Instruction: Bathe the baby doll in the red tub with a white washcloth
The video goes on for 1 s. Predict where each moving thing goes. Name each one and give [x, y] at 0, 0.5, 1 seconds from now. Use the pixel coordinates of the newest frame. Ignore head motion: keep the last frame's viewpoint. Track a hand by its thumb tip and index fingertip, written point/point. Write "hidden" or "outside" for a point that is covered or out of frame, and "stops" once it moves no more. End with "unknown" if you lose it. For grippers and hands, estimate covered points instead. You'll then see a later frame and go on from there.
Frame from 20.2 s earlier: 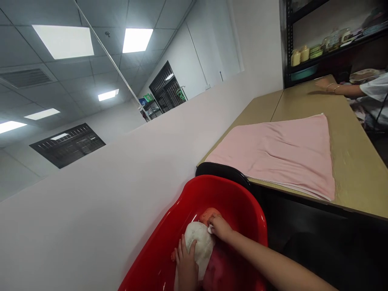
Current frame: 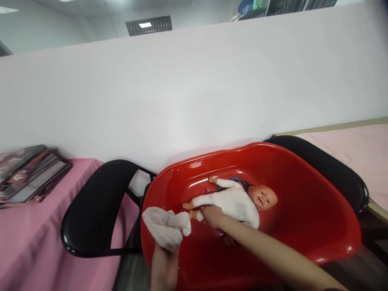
white washcloth: [166, 226] [214, 212] [210, 215]
left hand: [167, 227]/[166, 215] [210, 211]/[209, 203] [200, 216]/[200, 207]
right hand: [203, 221]/[200, 216] [218, 223]/[212, 220] [216, 222]/[211, 219]

